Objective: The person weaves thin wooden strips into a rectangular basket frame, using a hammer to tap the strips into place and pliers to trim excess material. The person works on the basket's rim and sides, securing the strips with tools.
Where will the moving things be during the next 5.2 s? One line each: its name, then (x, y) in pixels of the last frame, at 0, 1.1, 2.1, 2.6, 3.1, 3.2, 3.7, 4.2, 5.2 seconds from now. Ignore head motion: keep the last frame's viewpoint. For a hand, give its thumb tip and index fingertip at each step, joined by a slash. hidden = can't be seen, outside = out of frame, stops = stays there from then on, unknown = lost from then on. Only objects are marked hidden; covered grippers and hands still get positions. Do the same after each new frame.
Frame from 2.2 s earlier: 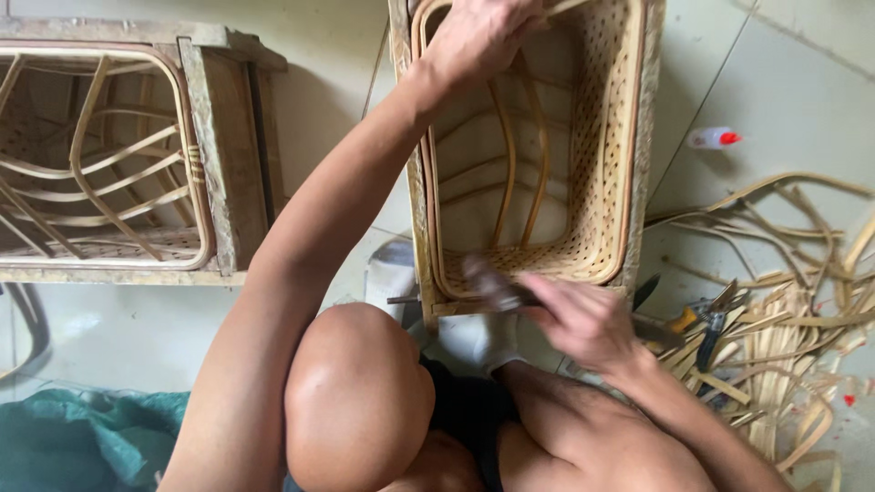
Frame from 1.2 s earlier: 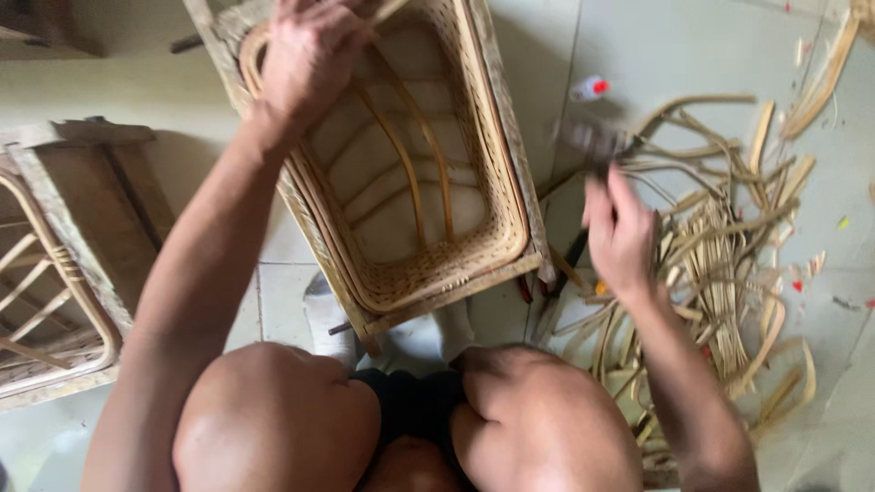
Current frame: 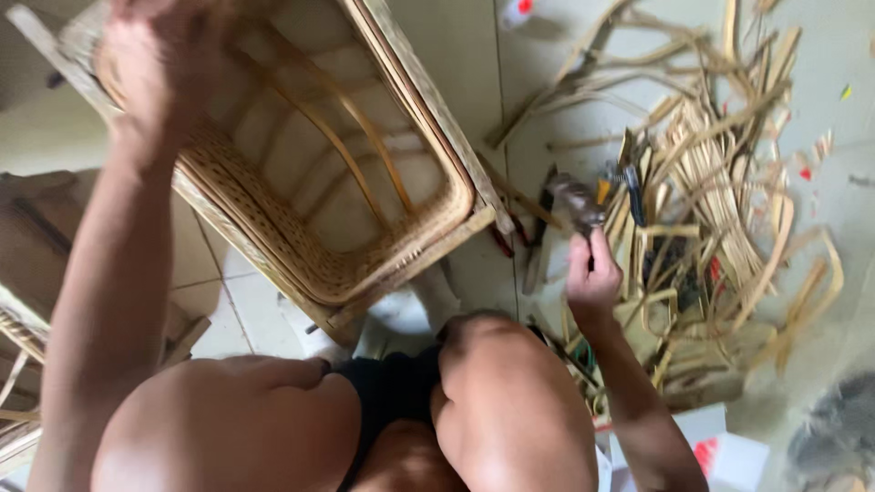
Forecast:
woven basket in rectangular wooden mold: (301, 137) (312, 141) hidden hidden (299, 149) (302, 149) (308, 148) (305, 152) (302, 167)
dark metal hammer: (585, 225) (550, 286) stops
long bent wooden strip: (595, 34) (595, 34) (481, 96) (427, 101) (394, 97) (385, 96) (539, 62) (560, 140) (560, 140)
right hand: (575, 241)/(579, 224) (585, 221)/(588, 215) outside/(454, 19) (361, 24)/(376, 44) (293, 7)/(312, 33) (282, 5)/(302, 32) outside/(478, 2) (432, 75)/(426, 72) (273, 77)/(287, 95)

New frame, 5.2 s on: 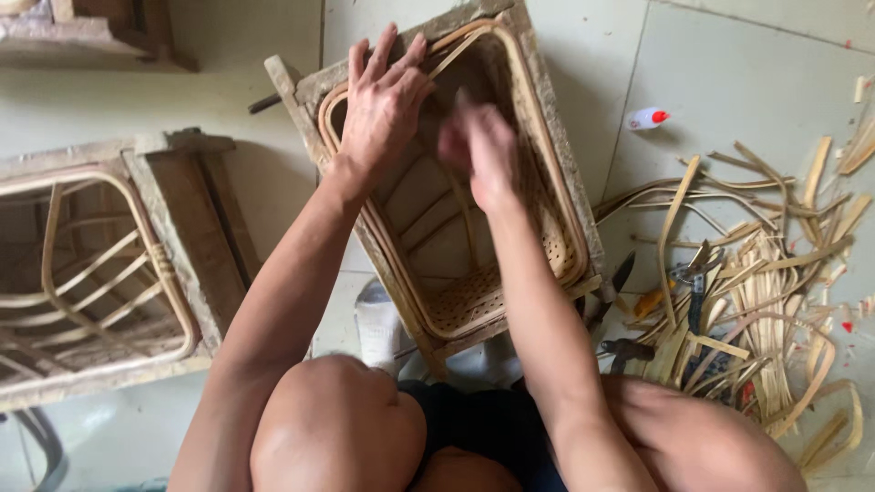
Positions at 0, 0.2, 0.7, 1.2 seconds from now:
right hand: (460, 103)/(457, 120) (381, 208)/(381, 196) (365, 208)/(351, 193) (370, 206)/(352, 195)

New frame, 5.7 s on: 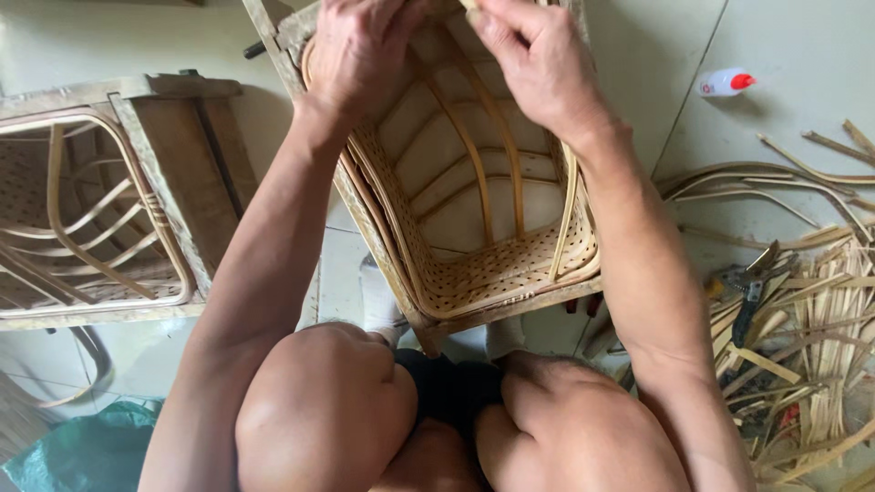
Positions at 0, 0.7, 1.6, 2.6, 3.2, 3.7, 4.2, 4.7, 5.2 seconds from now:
woven basket in rectangular wooden mold: (451, 144) (463, 135) (472, 161) (485, 168) (470, 161) (439, 155) (477, 180) (459, 177) (450, 175)
dark metal hammer: hidden hidden (712, 430) (712, 430) (712, 430) (685, 399) (707, 401) hidden outside
long bent wooden strip: (563, 137) (571, 121) (559, 118) (512, 100) stops
left hand: (413, 1)/outside outside (559, 142)/(558, 91) (461, 63)/outside (376, 88)/(328, 91) (315, 113)/(303, 122) (408, 10)/outside (370, 14)/(361, 2) (371, 21)/outside
right hand: (485, 17)/(480, 8) (468, 26)/(459, 0) (588, 208)/(633, 154) (624, 319)/(629, 310) (672, 264)/(665, 259) (645, 341)/(664, 348) (685, 378)/(680, 390) (479, 40)/(477, 38) (433, 4)/outside

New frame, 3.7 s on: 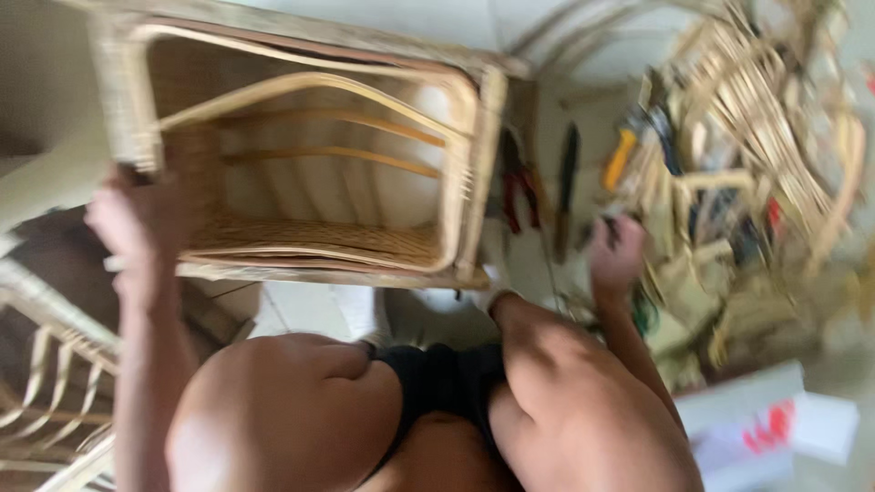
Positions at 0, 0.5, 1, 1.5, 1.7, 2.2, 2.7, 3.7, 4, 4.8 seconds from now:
woven basket in rectangular wooden mold: (308, 150) (338, 152) (322, 158) (314, 160) (297, 164) (325, 163) (341, 143) (363, 128) (335, 144) (324, 126)
dark metal hammer: (618, 253) (609, 238) hidden outside outside outside outside (146, 189) outside outside
left hand: (165, 163)/(164, 177) (186, 35)/(135, 40) (166, 57)/(152, 51) (172, 63)/(156, 43) (183, 59)/(115, 33) (191, 166)/(163, 177) (207, 175)/(176, 183) (219, 178)/(181, 185) (201, 165)/(170, 173) (208, 185)/(182, 189)
right hand: (598, 229)/(618, 226) (630, 239)/(636, 254) (173, 11)/(187, 13) (137, 5)/outside (129, 10)/(146, 6) (120, 116)/(132, 99) (146, 152)/(163, 145) (247, 166)/(232, 198) (172, 168)/(198, 165) (148, 173)/(143, 149)

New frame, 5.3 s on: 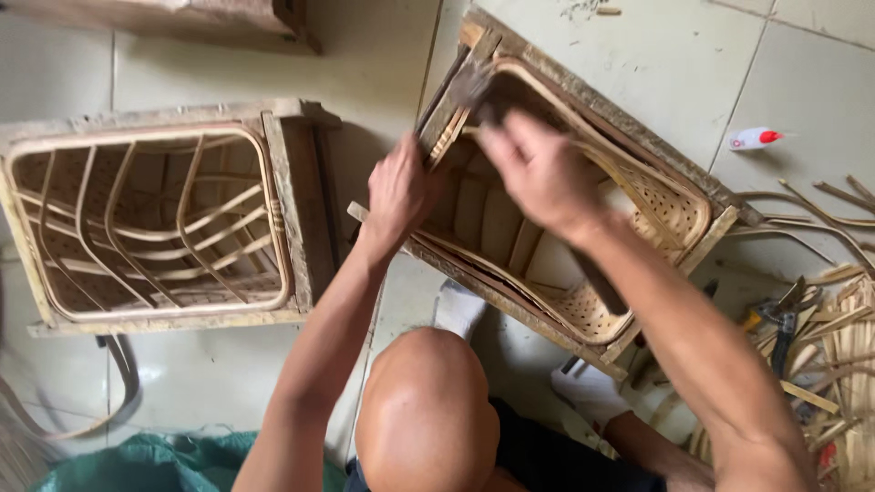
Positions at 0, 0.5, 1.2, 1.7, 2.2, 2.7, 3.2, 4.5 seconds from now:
woven basket in rectangular wooden mold: (554, 205) (554, 195) (566, 190) (568, 194) (539, 176) (563, 191) (571, 195) (555, 195)
dark metal hammer: (492, 112) (508, 67) (421, 196) (451, 251) (834, 298) (714, 328) (689, 340) (685, 391)
left hand: (438, 158)/(414, 146) (442, 142)/(421, 127) (439, 125)/(427, 124) (460, 144)/(426, 125) (418, 149)/(405, 142) (512, 307)/(546, 255) (517, 310)/(543, 270) (501, 289)/(535, 266)
right hand: (491, 135)/(494, 150) (508, 88)/(512, 101) (429, 214)/(426, 181) (458, 269)/(458, 237) (811, 318)/(805, 308) (703, 339)/(701, 326) (682, 353)/(683, 340) (682, 393)/(692, 364)

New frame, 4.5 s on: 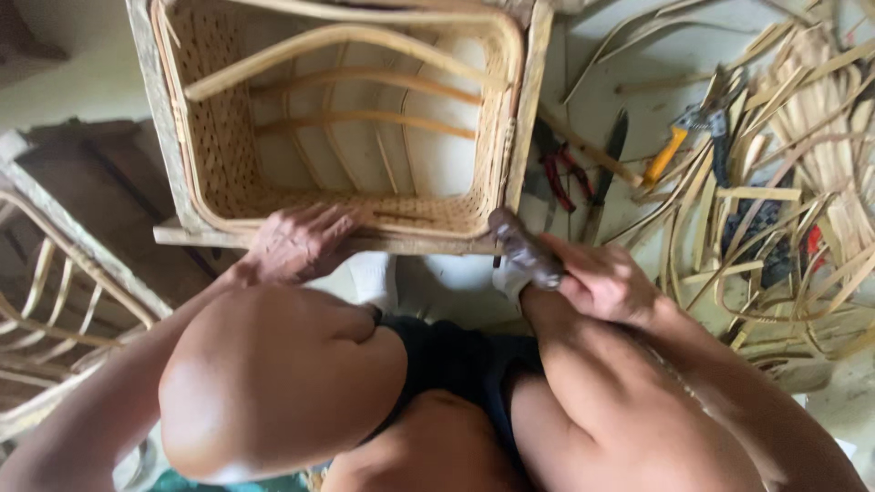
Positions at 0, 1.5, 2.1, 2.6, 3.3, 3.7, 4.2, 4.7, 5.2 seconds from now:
woven basket in rectangular wooden mold: (342, 116) (343, 116) (378, 104) (347, 112) (339, 119) (325, 118) (320, 113) (322, 123) (328, 119)
dark metal hammer: (550, 265) (607, 253) stops
red and black pliers: (558, 164) (559, 176) (589, 172) (666, 180) (494, 115) (499, 117) (507, 118) (480, 121) (647, 184)
left hand: (344, 242)/(361, 203) (477, 28)/outside (501, 5)/outside (488, 5)/outside outside outside outside (472, 29)/outside (417, 39)/outside
right hand: (555, 267)/(550, 232) (571, 208)/(587, 189) (555, 172)/(573, 176) (614, 177)/(611, 176) (434, 139)/(424, 117) (455, 122)/(435, 126) (466, 141)/(454, 137) (446, 126)/(429, 109) (629, 210)/(577, 213)

